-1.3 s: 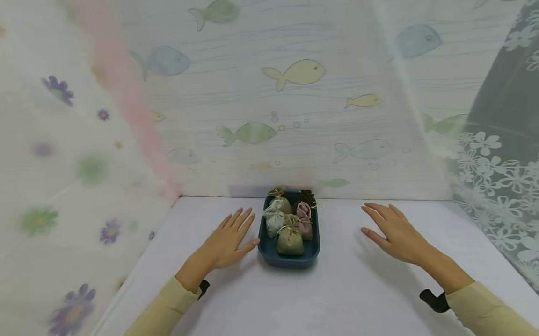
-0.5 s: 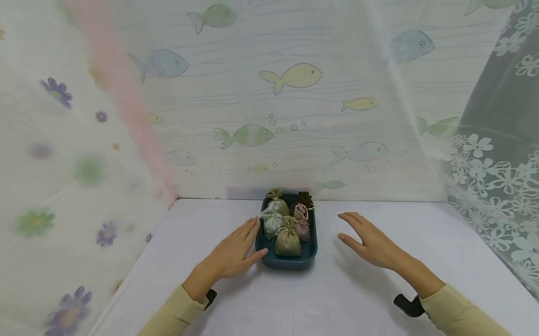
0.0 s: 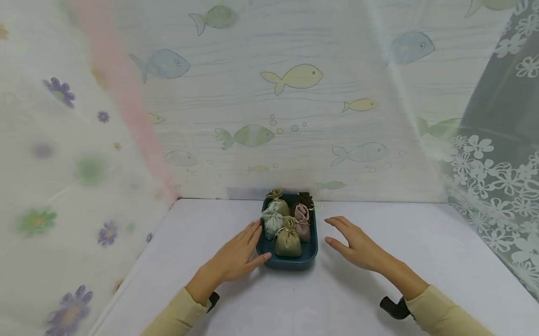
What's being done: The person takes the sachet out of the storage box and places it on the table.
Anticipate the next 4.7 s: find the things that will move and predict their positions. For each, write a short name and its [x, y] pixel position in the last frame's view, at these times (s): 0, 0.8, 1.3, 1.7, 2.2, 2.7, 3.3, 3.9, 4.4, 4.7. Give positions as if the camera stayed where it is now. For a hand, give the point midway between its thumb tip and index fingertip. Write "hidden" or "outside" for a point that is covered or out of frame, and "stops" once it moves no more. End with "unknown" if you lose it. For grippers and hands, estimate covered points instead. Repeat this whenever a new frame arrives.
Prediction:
khaki drawstring sachet: [288, 243] [288, 243] [288, 243] [287, 242] [286, 243] [286, 243] [291, 241] [302, 230] [317, 225] [322, 225]
right hand: [322, 229] [302, 234] [293, 234] [288, 235] [286, 240] [286, 239] [292, 235] [303, 225] [318, 220] [324, 220]

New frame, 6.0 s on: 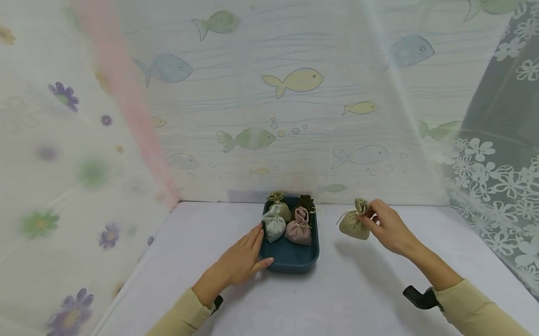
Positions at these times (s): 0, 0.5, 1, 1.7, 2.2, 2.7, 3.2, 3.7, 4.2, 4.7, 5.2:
khaki drawstring sachet: [355, 223] [363, 220] [375, 219] [384, 221] stops
right hand: [357, 218] [367, 213] [378, 213] [386, 215] [387, 218] [392, 217] [392, 223] [382, 227] [360, 226] [333, 226] [318, 224]

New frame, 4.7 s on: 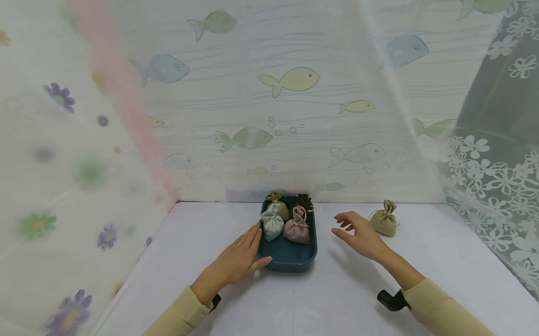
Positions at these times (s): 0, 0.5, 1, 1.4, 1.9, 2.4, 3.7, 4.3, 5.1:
pink drawstring sachet: [297, 230] [297, 230] [297, 230] [296, 229] [293, 229] [294, 230] [310, 216] [329, 215] [344, 212]
right hand: [331, 224] [315, 223] [302, 221] [296, 223] [293, 226] [295, 226] [312, 209] [331, 208] [346, 206]

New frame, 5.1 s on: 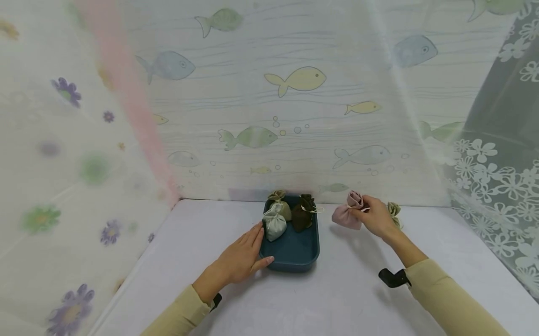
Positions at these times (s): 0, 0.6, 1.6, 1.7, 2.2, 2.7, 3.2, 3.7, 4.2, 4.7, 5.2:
right hand: [349, 208] [353, 207] [353, 211] [354, 210] [360, 219] [354, 222] [333, 227] [313, 227] [296, 224] [287, 219] [279, 216]

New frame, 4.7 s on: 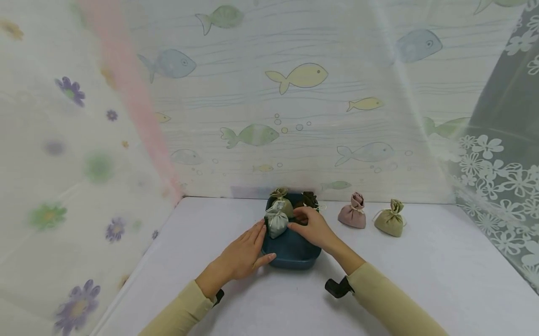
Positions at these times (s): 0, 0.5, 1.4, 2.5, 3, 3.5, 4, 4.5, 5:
pale mint-white drawstring sachet: [277, 222] [277, 221] [276, 222] [291, 211] [305, 212] [317, 217] [334, 221] [354, 226] [375, 231]
right hand: [289, 217] [281, 214] [275, 218] [292, 206] [307, 207] [320, 212] [336, 218] [355, 223] [376, 227]

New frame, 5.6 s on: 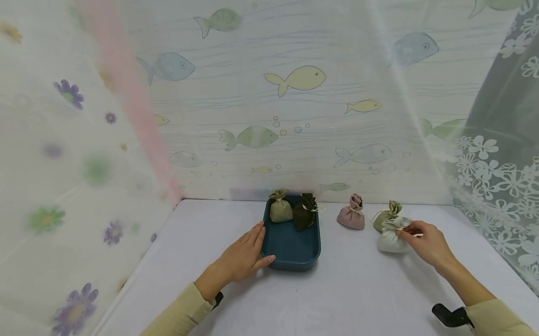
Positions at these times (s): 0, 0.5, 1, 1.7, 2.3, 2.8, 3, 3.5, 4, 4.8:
right hand: [397, 232] [398, 233] [402, 233] [388, 239] [353, 231] [328, 218] [320, 212] [312, 207] [306, 206] [306, 203]

